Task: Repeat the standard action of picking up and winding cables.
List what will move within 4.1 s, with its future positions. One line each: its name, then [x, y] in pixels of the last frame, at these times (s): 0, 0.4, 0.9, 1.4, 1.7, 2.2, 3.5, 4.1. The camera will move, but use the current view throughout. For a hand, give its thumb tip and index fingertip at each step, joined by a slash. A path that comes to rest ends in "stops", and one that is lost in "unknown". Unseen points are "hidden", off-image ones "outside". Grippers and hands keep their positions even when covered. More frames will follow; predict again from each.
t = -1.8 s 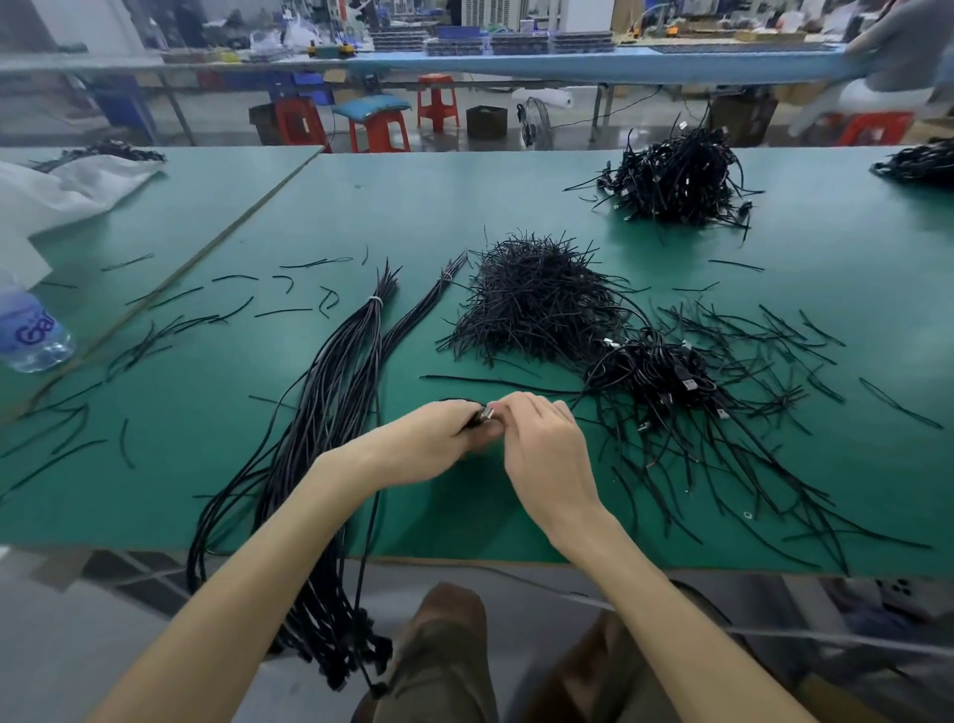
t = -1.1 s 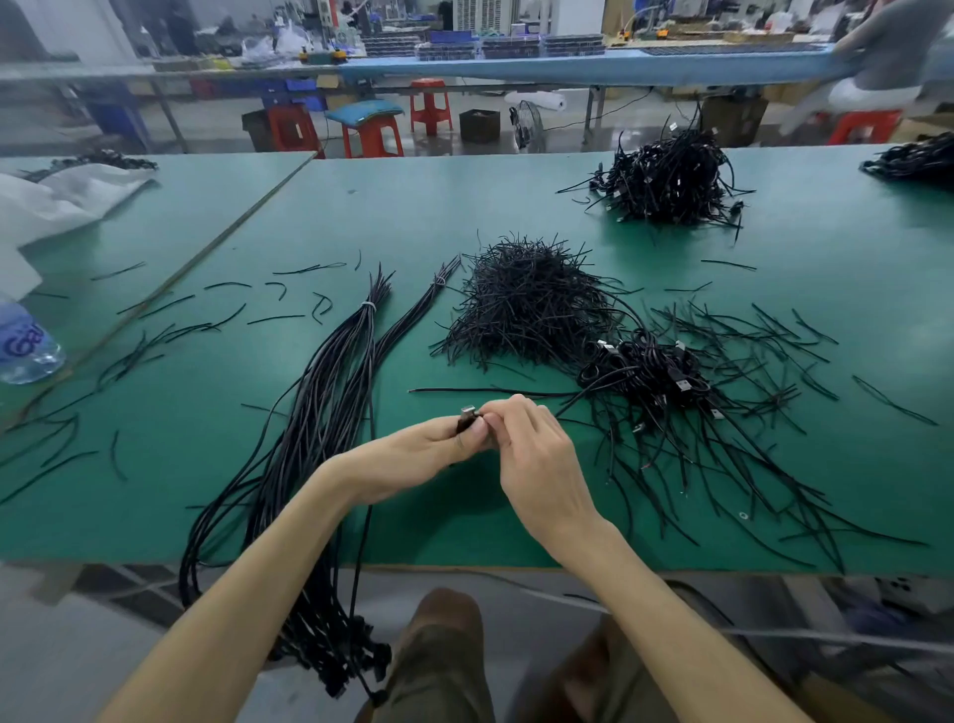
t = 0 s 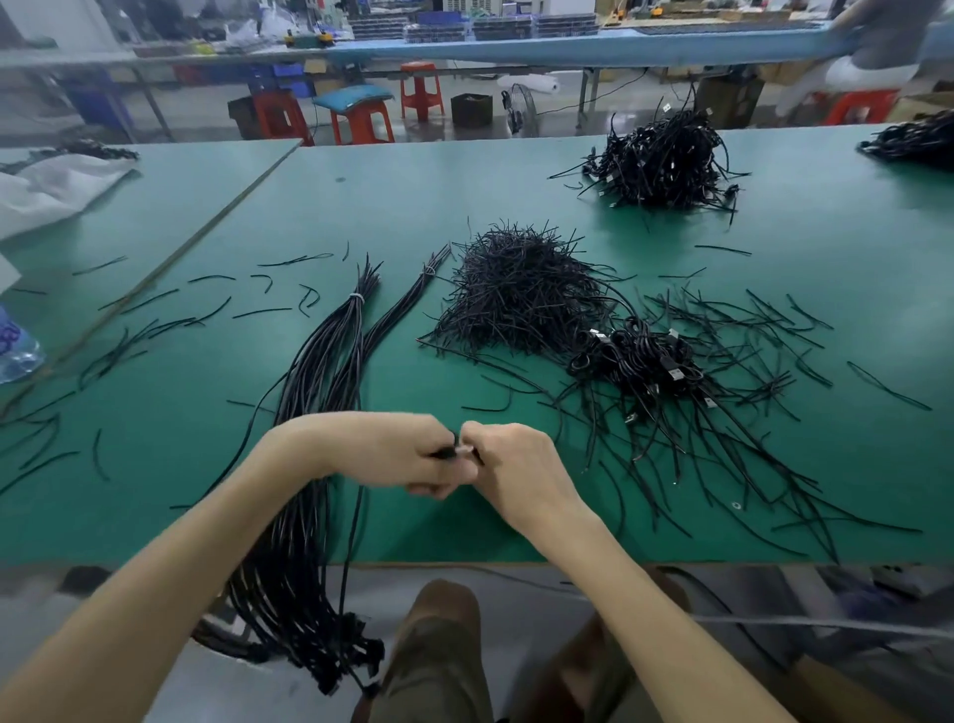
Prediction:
black USB cable: [452, 452] [462, 413] [466, 425] [471, 430] [456, 390] [447, 430] [438, 401] [451, 410]
left hand: [478, 464]/[431, 490] [485, 434]/[476, 435] [494, 452]/[493, 452] [495, 400]/[529, 405] [441, 331]/[502, 338] [480, 434]/[454, 494] [427, 352]/[464, 345] [448, 363]/[476, 386]
right hand: [468, 442]/[482, 455] [488, 380]/[514, 439] [484, 392]/[501, 445] [504, 380]/[509, 440] [478, 395]/[501, 448] [475, 431]/[489, 456] [476, 407]/[484, 430] [433, 436]/[457, 369]

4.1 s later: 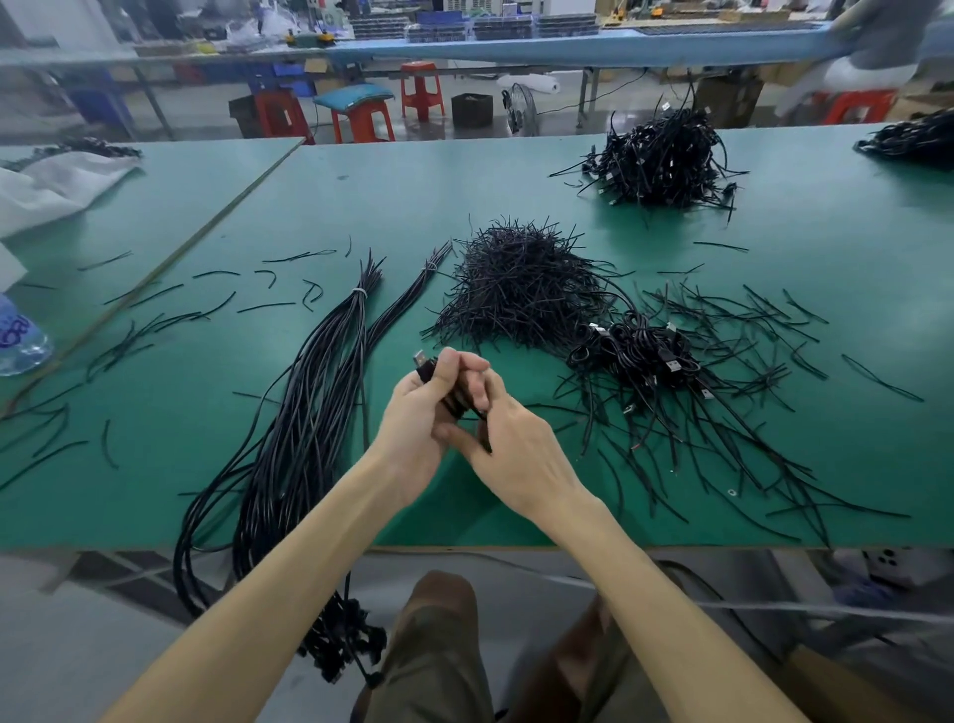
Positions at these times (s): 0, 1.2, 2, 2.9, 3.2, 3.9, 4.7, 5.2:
black USB cable: [456, 398] [470, 408] [490, 394] [488, 393] [489, 391] [484, 397] [492, 403] [474, 407]
left hand: [453, 351]/[480, 374] [477, 356]/[491, 383] [507, 362]/[513, 389] [505, 374]/[511, 403] [506, 372]/[525, 397] [501, 387]/[524, 409] [479, 396]/[476, 399] [463, 407]/[459, 398]
right hand: [438, 423]/[461, 358] [477, 389]/[469, 378] [477, 401]/[487, 391] [482, 413]/[479, 377] [483, 405]/[479, 371] [477, 415]/[477, 379] [473, 410]/[479, 374] [449, 421]/[463, 386]

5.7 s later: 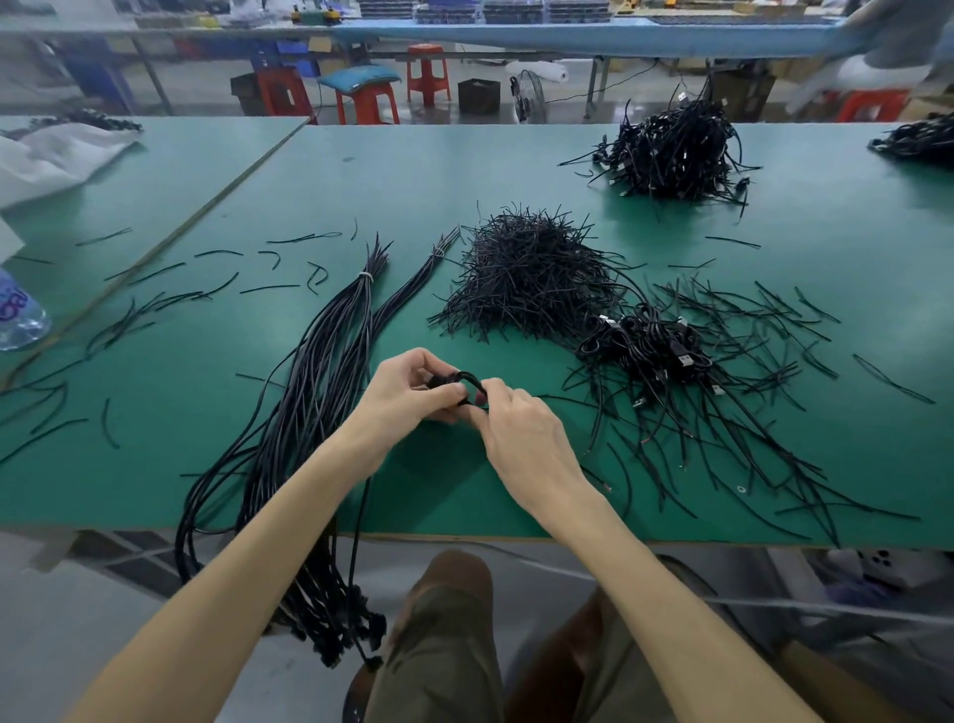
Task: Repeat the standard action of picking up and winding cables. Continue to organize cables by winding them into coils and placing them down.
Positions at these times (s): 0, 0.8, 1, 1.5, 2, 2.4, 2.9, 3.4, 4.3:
black USB cable: [465, 386] [472, 405] [466, 401] [474, 404] [437, 322] [438, 322] [443, 326] [506, 356] [518, 371]
black twist tie: hidden hidden hidden hidden hidden [489, 393] [495, 396] [527, 374] [533, 380]
left hand: [461, 392]/[451, 384] [458, 384]/[445, 406] [458, 380]/[439, 407] [465, 393]/[442, 423] [425, 317]/[437, 350] [428, 319]/[442, 357] [434, 320]/[444, 361] [488, 355]/[469, 389] [497, 355]/[470, 394]
right hand: [467, 403]/[486, 397] [459, 417]/[468, 404] [468, 414]/[473, 397] [477, 408]/[480, 415] [485, 403]/[483, 381] [498, 396]/[513, 384] [518, 400]/[504, 386] [544, 375]/[538, 359] [500, 380]/[545, 355]

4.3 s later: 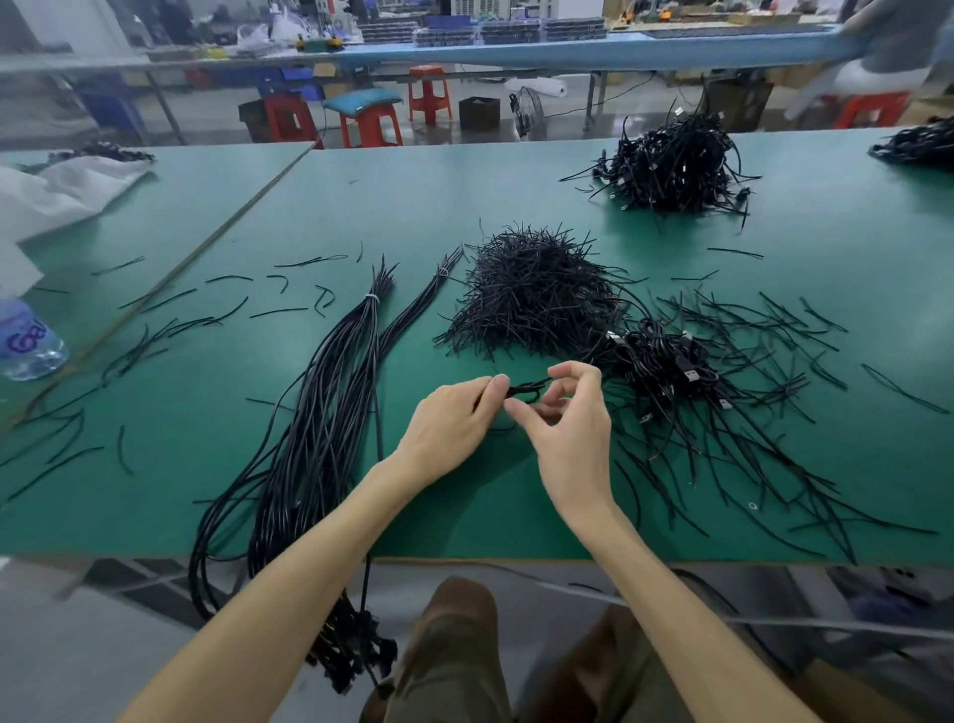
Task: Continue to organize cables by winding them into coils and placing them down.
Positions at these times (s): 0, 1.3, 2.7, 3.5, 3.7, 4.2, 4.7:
black USB cable: [525, 391] [512, 406] [498, 410] [486, 432] [485, 437] [491, 441] [515, 409]
black twist tie: [540, 400] [513, 410] [508, 412] [493, 434] [493, 436] [498, 437] [522, 413]
left hand: [503, 375]/[477, 415] [501, 377]/[505, 419] [500, 425]/[511, 377] [460, 489]/[524, 372] [465, 458]/[537, 381] [489, 475]/[513, 378] [523, 423]/[487, 418]
right hand: [507, 400]/[550, 374] [484, 419]/[491, 384] [513, 415]/[519, 419] [501, 431]/[509, 433] [499, 435]/[503, 436] [498, 441]/[512, 444] [505, 423]/[507, 439]

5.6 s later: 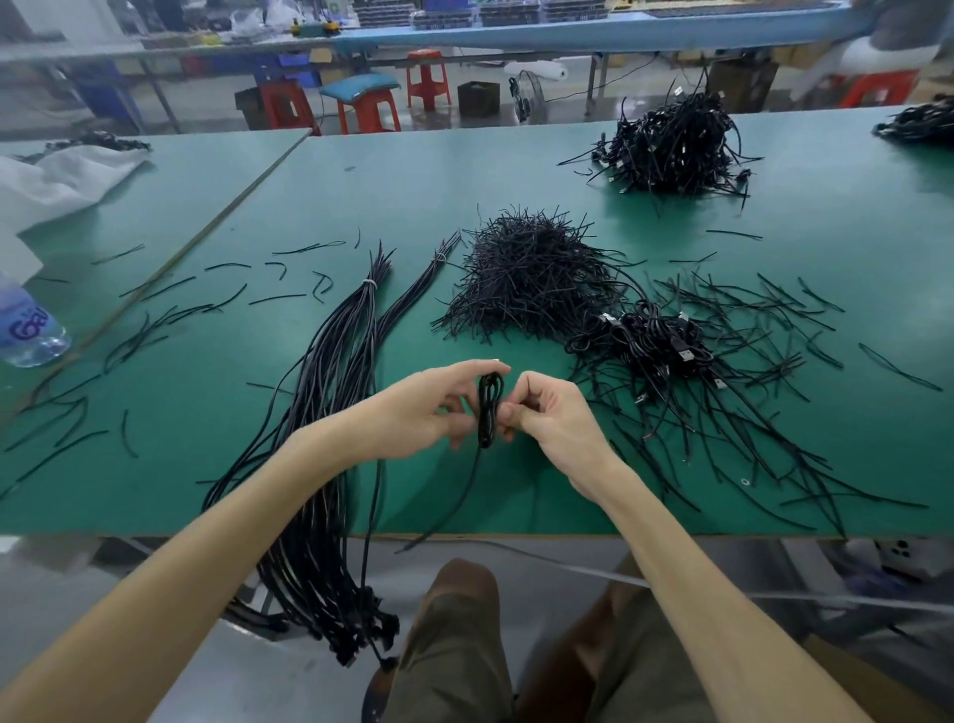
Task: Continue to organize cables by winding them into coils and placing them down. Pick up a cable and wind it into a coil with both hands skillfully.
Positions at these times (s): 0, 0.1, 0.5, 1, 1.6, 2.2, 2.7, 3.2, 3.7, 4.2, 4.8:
black USB cable: [489, 408] [488, 411] [489, 412] [491, 415] [493, 383] [556, 309] [627, 325] [615, 325] stops
black USB cable: [377, 492] [377, 492] [377, 492] [377, 492] [377, 492] [377, 492] [387, 451] [459, 439] [479, 320] [470, 375] [452, 369]
left hand: [465, 420]/[505, 371] [471, 429]/[506, 365] [486, 437]/[512, 377] [499, 395]/[489, 386] [477, 386]/[491, 374] [424, 375]/[408, 362] [390, 387]/[374, 403] [489, 398]/[482, 417] [369, 328]/[386, 299] [472, 387]/[505, 369] [404, 322]/[436, 323]
right hand: [496, 411]/[510, 416] [495, 413]/[508, 418] [500, 413]/[509, 418] [501, 416]/[513, 420] [484, 407]/[499, 403] [581, 322]/[577, 298] [629, 346]/[645, 317] [528, 394]/[494, 380] [608, 364]/[585, 361] [513, 379]/[508, 305] [522, 405]/[514, 413]

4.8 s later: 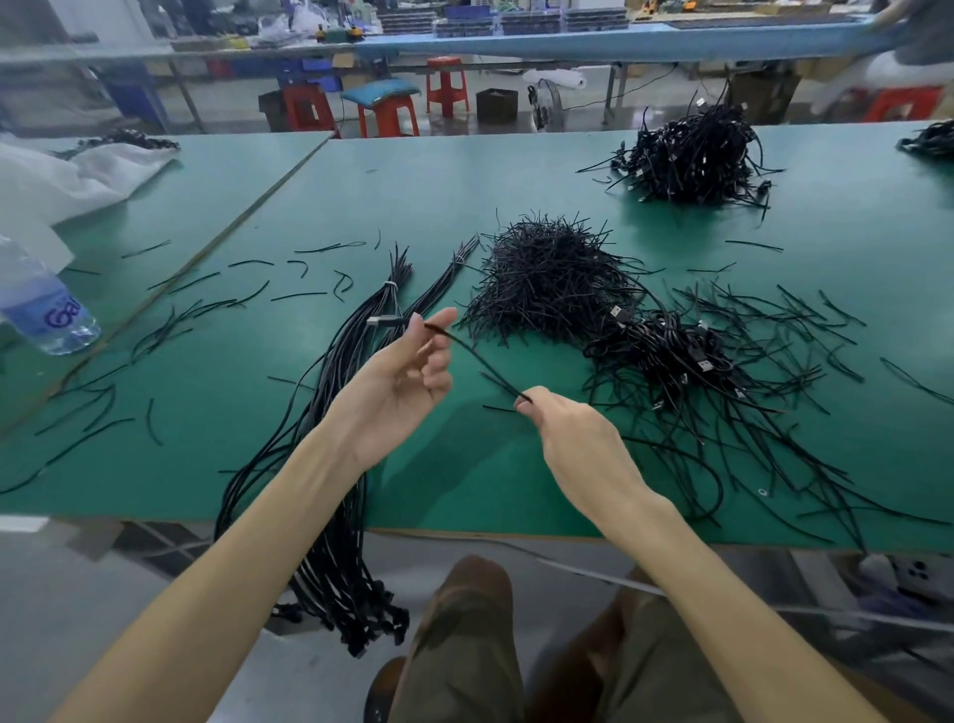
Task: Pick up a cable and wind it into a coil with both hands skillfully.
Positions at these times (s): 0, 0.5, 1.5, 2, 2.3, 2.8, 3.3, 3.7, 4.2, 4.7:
black USB cable: [484, 362] [516, 429] [506, 435] [469, 370] [472, 394] [498, 412] [444, 374] [460, 432] [448, 379] [472, 410]
left hand: [426, 320]/[458, 322] [496, 411]/[472, 462] [511, 384]/[556, 431] [457, 320]/[526, 344] [425, 300]/[476, 325] [516, 430]/[526, 456] [418, 324]/[477, 325] [499, 431]/[488, 493] [445, 331]/[494, 327] [461, 350]/[485, 364]
right hand: [538, 407]/[530, 415] [518, 426]/[563, 451] [490, 343]/[531, 410] [479, 376]/[482, 436] [483, 392]/[497, 446] [510, 364]/[538, 425] [472, 384]/[504, 444] [506, 366]/[562, 407] [470, 389]/[475, 448] [456, 417]/[464, 382]

